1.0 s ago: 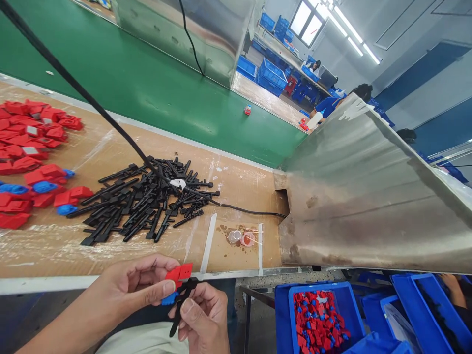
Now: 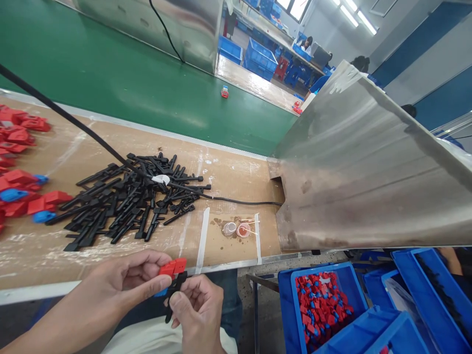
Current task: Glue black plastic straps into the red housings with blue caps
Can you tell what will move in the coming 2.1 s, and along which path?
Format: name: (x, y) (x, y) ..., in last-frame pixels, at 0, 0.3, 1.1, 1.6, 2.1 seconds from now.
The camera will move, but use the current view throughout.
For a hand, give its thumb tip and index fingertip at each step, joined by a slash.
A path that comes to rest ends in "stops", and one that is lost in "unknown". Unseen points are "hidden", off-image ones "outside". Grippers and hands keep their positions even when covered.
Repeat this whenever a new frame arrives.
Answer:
red housing with blue cap: (170, 272) (173, 273) (179, 276) stops
left hand: (178, 270)/(169, 267) (181, 275)/(172, 269) (180, 280)/(183, 278) (179, 284)/(185, 278) (181, 284)/(188, 277)
right hand: (173, 291)/(175, 300) (173, 293)/(176, 302) (185, 287)/(169, 288) (184, 290)/(166, 302) (183, 285)/(162, 298)

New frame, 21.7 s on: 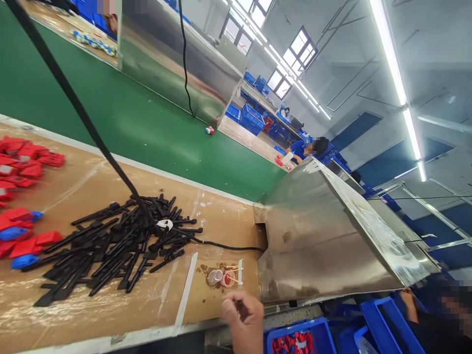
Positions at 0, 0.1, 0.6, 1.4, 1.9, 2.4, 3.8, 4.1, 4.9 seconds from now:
black plastic strap: hidden hidden (166, 258) (168, 304) (184, 334) (180, 351) (189, 306) (198, 298) (199, 299)
cotton swab glue applicator: hidden hidden hidden (236, 278) (236, 278) (236, 278) (239, 266) (241, 264) (222, 266)
right hand: (221, 299)/(215, 305) (251, 282)/(242, 292) (225, 287)/(218, 290) (211, 323)/(206, 308) (187, 344)/(170, 331) (199, 341)/(188, 328) (241, 274)/(227, 284) (247, 267)/(237, 275) (226, 289)/(212, 289)

